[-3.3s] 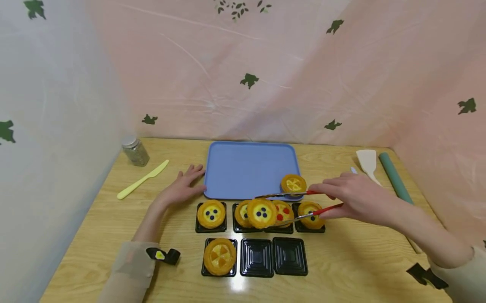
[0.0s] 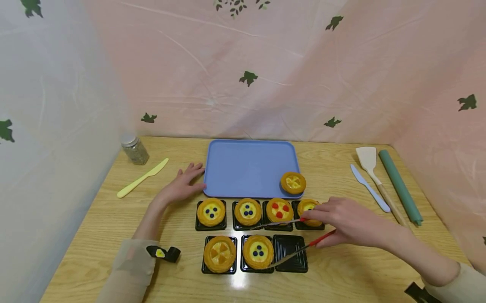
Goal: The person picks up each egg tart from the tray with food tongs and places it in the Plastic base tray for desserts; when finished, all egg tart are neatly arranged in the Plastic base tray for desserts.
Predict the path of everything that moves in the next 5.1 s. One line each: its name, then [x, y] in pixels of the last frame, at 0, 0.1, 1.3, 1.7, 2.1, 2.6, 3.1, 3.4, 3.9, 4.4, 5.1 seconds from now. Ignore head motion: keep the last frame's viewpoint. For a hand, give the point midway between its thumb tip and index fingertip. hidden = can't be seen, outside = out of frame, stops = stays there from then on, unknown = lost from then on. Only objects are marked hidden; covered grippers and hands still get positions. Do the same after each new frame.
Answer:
metal tongs with red handles: [301, 234] [304, 229] [331, 182] [328, 183] [328, 182] [328, 182] [329, 182] [329, 182] [328, 182] [328, 183] [344, 188]
right hand: [308, 234] [311, 229] [342, 185] [337, 186] [338, 186] [339, 185] [339, 185] [339, 185] [339, 186] [339, 186] [355, 193]

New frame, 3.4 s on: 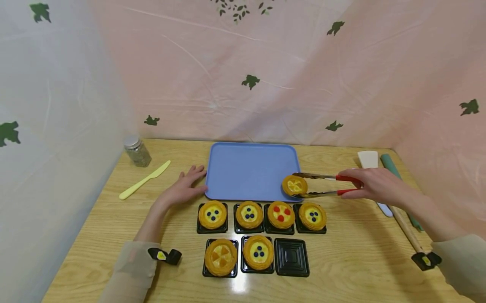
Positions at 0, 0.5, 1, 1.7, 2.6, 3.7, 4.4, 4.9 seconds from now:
metal tongs with red handles: [330, 185] [330, 185] [330, 186] [345, 192] [341, 244] stops
egg tart with yellow fruit pieces: [295, 186] [294, 186] [294, 187] [302, 192] [293, 253] stops
right hand: [340, 188] [341, 189] [341, 189] [357, 197] [349, 246] stops

